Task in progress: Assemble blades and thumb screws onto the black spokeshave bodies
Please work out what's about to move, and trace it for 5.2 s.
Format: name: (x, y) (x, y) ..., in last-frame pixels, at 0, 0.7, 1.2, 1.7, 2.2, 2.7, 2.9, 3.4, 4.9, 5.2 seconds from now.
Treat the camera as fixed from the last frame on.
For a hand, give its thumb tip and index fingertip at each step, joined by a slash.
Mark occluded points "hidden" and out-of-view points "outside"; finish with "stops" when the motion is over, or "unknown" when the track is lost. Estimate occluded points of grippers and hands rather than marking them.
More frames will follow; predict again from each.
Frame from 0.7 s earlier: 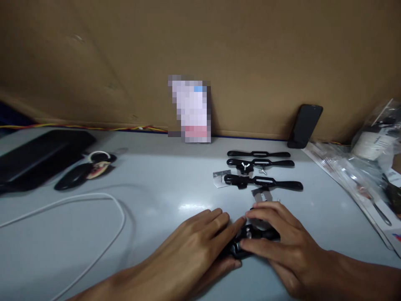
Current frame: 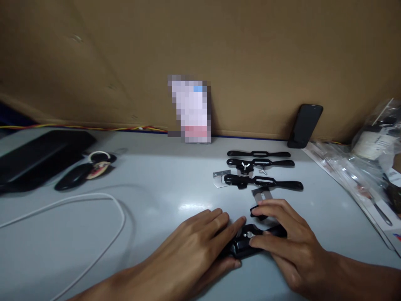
black spokeshave with cap and thumb screw: (247, 241) (247, 241) (247, 241) (248, 241) (248, 240) (246, 238) (247, 238) (246, 238) (215, 212) (215, 212)
left hand: (242, 254)/(246, 225) (242, 254)/(246, 226) (240, 252)/(245, 226) (237, 249)/(230, 248) (237, 252)/(230, 246) (239, 249)/(230, 244) (239, 249)/(232, 243) (241, 250)/(230, 243) (206, 203)/(220, 206) (221, 217)/(233, 217)
right hand: (273, 234)/(254, 247) (265, 235)/(250, 234) (257, 245)/(252, 243) (265, 238)/(266, 249) (264, 237)/(248, 206) (265, 233)/(251, 207) (273, 231)/(259, 227) (255, 238)/(243, 213) (269, 181)/(264, 179) (278, 172)/(271, 168)

